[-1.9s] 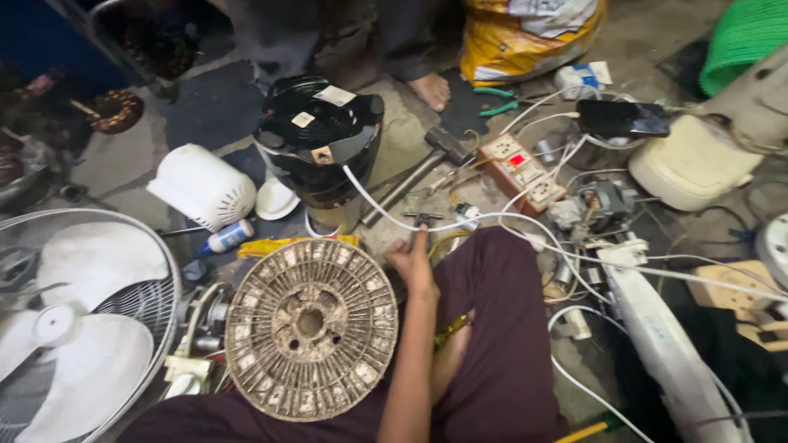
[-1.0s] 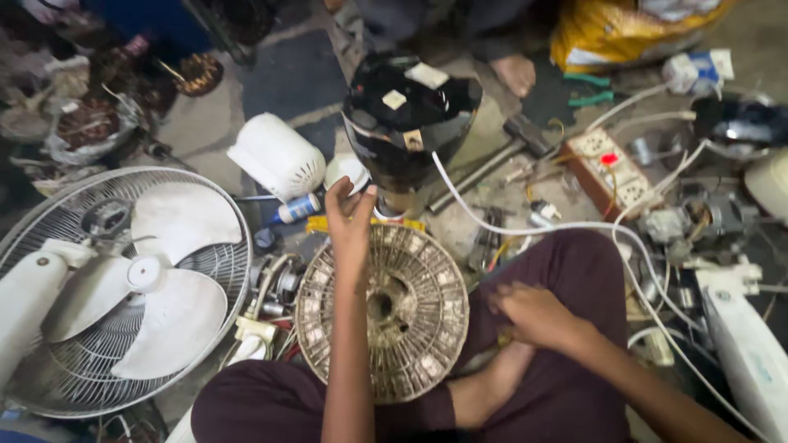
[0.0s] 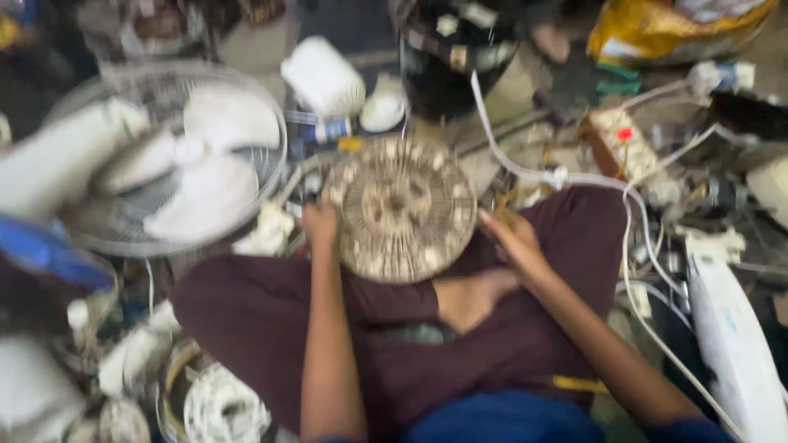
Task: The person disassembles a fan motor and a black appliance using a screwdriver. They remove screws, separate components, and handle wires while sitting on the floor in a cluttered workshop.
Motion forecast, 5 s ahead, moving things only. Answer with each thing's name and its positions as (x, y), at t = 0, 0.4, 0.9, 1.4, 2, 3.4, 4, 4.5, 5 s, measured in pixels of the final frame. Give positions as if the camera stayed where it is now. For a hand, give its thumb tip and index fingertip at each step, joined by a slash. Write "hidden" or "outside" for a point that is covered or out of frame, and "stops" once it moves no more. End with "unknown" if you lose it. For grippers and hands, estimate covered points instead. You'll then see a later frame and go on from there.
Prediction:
dirty beige plastic spool: (398, 209) (398, 209) (466, 178) (614, 47) (561, 57) stops
black mixer grinder base: (458, 52) (458, 52) (458, 52) (458, 52) (458, 52) (458, 52) (412, 85) (377, 176) (362, 148)
yellow tester screwdriver: (489, 227) (488, 196) (596, 147) outside (555, 80) hidden (507, 18) (471, 125) (457, 126)
yellow foil packet: (351, 144) (351, 144) (351, 144) (351, 144) (380, 163) (535, 151) stops
left hand: (327, 197)/(323, 207) (319, 213)/(326, 208) (361, 162)/(386, 149) (358, 210)/(370, 205) (390, 188)/(393, 164) (379, 6)/(387, 17) (344, 71)/(348, 53) (310, 169)/(308, 138) (298, 161)/(289, 142)
right hand: (490, 216)/(491, 224) (461, 200)/(464, 201) (562, 156)/(550, 150) (714, 7)/(718, 16) (552, 101)/(550, 104) (565, 70)/(560, 69) (499, 63)/(486, 57) (462, 150)/(452, 150) (478, 164)/(486, 141)

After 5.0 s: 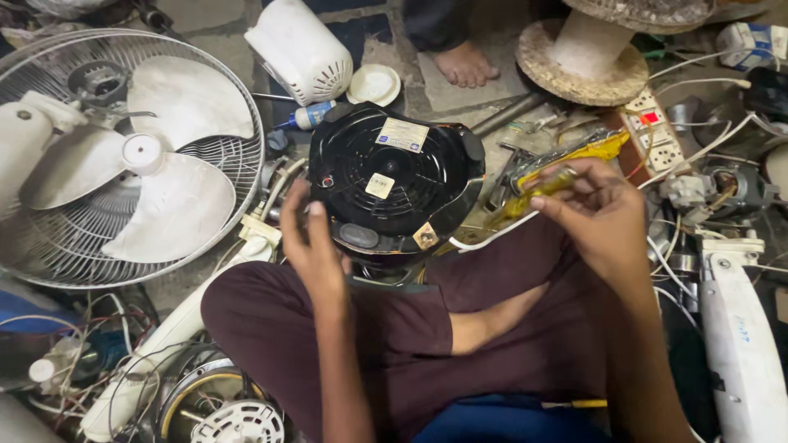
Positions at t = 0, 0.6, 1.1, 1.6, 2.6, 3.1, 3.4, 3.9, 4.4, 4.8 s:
black mixer grinder base: (395, 182) (392, 180) (387, 176) (387, 179) (362, 191) stops
yellow tester screwdriver: (542, 188) (476, 180) (462, 189) (457, 198) (442, 214) (434, 213) (424, 225) (425, 226) (420, 212) (429, 211)
left hand: (320, 206)/(304, 177) (430, 258)/(421, 231) (426, 256)/(423, 231) (426, 258)/(423, 232) (421, 266)/(385, 203) (419, 256)/(393, 207) (416, 246)/(394, 187) (434, 232)/(407, 184) (431, 228)/(402, 182) (430, 236)/(418, 190)
right hand: (538, 203)/(547, 172) (477, 197)/(492, 141) (474, 190)/(484, 155) (471, 196)/(478, 173) (461, 148)/(444, 178) (458, 169)/(428, 194) (453, 197)/(429, 198) (418, 214)/(420, 190) (437, 215)/(432, 175) (439, 190)/(430, 171)

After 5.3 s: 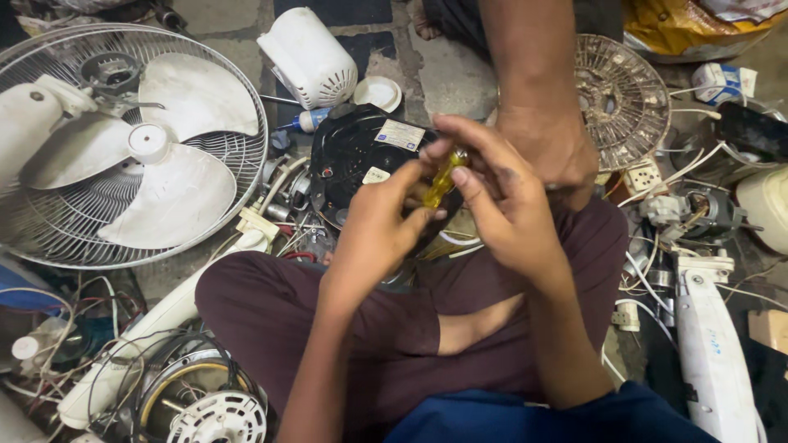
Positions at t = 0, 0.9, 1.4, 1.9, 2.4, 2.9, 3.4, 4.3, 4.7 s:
black mixer grinder base: (379, 166) (362, 170) (327, 157) (357, 156) (365, 186) (412, 182) (404, 194) stops
yellow tester screwdriver: (442, 183) (348, 118) (350, 119) (311, 147) (327, 154) (346, 138) (338, 142) (323, 150) (334, 125)
left hand: (439, 214)/(435, 169) (300, 177)/(326, 168) (292, 173)/(334, 171) (366, 209)/(327, 160) (320, 202)/(321, 162) (312, 150)/(327, 143) (309, 128)/(323, 124) (331, 166)/(330, 153) (343, 162)/(336, 152)
right hand: (447, 175)/(438, 123) (351, 106)/(343, 66) (352, 107)/(348, 78) (332, 61)/(343, 113) (327, 75)/(333, 123) (339, 73)/(344, 113) (295, 98)/(284, 115) (300, 134)/(312, 111) (332, 136)/(328, 111)

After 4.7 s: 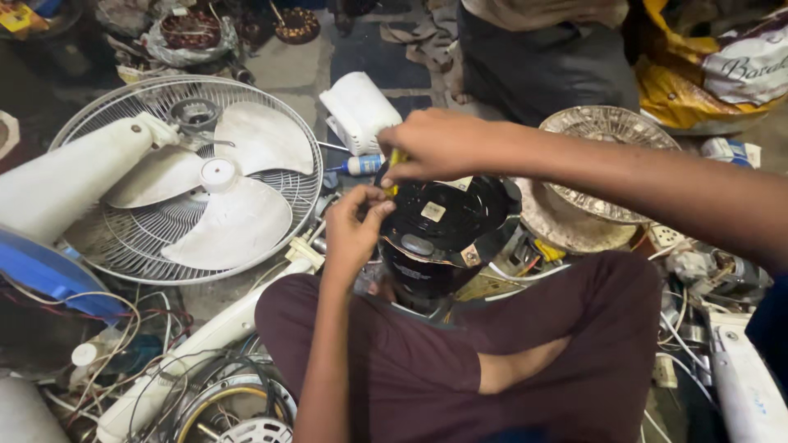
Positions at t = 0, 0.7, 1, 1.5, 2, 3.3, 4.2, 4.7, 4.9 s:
yellow tester screwdriver: (394, 172) (395, 193) (391, 179) (395, 187) (399, 195) (403, 199) (415, 205) (408, 198) (400, 202)
left hand: (390, 205)/(384, 197) (393, 209)/(390, 197) (398, 210)/(387, 197) (409, 209)/(391, 194) (393, 213)/(387, 205) (388, 225)/(393, 219) (395, 226)/(399, 215) stops
right hand: (392, 180)/(389, 161) (395, 189)/(390, 179) (400, 192)/(388, 181) (401, 197)/(382, 188) (422, 192)/(420, 176) (420, 198)/(422, 182) (419, 206)/(436, 182) (433, 196)/(426, 178) (416, 194)/(400, 185)

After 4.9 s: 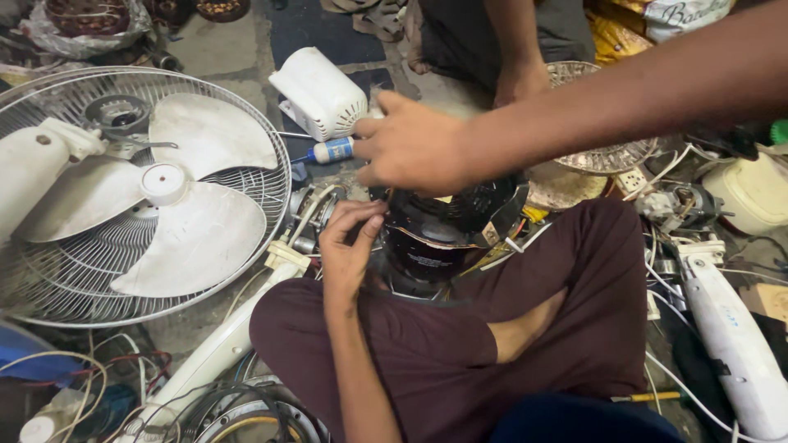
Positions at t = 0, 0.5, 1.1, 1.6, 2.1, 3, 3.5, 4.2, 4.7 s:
yellow tester screwdriver: (388, 194) hidden hidden (402, 197) (403, 198) (406, 201) (396, 199) (378, 159) (379, 157)
left hand: (383, 218)/(384, 207) (391, 220)/(386, 211) (383, 216)/(384, 201) (385, 218)/(387, 203) (394, 222)/(394, 208) (383, 223)/(388, 205) (385, 221)/(388, 205) (378, 191)/(379, 176) (387, 193)/(377, 183)
right hand: (404, 184)/(385, 176) (407, 196)/(403, 183) (415, 187)/(406, 176) (435, 189)/(426, 174) (416, 200)/(420, 186) (411, 191)/(428, 183) (434, 186)/(397, 181) (368, 137)/(357, 126) (385, 113)/(385, 115)

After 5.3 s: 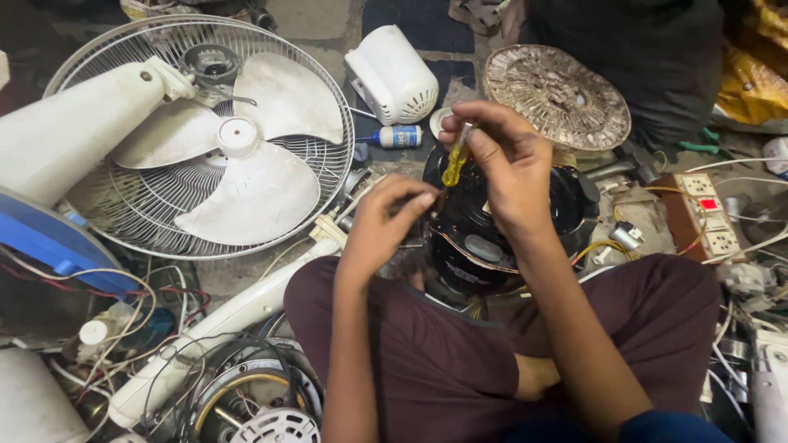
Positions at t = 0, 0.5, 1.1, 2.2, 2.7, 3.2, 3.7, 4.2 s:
yellow tester screwdriver: (456, 160) (623, 159) (663, 175) (542, 112) (496, 105) (497, 112) (488, 121) (480, 129)
left hand: (437, 204)/(434, 194) (423, 224)/(420, 221) (416, 226)/(412, 219) (448, 150)/(456, 147) (459, 161)/(472, 157) (459, 167)/(472, 164) (458, 154)/(469, 149) (443, 148)/(455, 147)
right hand: (468, 132)/(460, 115) (690, 128)/(703, 102) (715, 154)/(725, 134) (586, 84)/(577, 80) (520, 85)/(515, 85) (511, 104)/(515, 94) (516, 74)/(504, 94) (506, 59)/(505, 115)

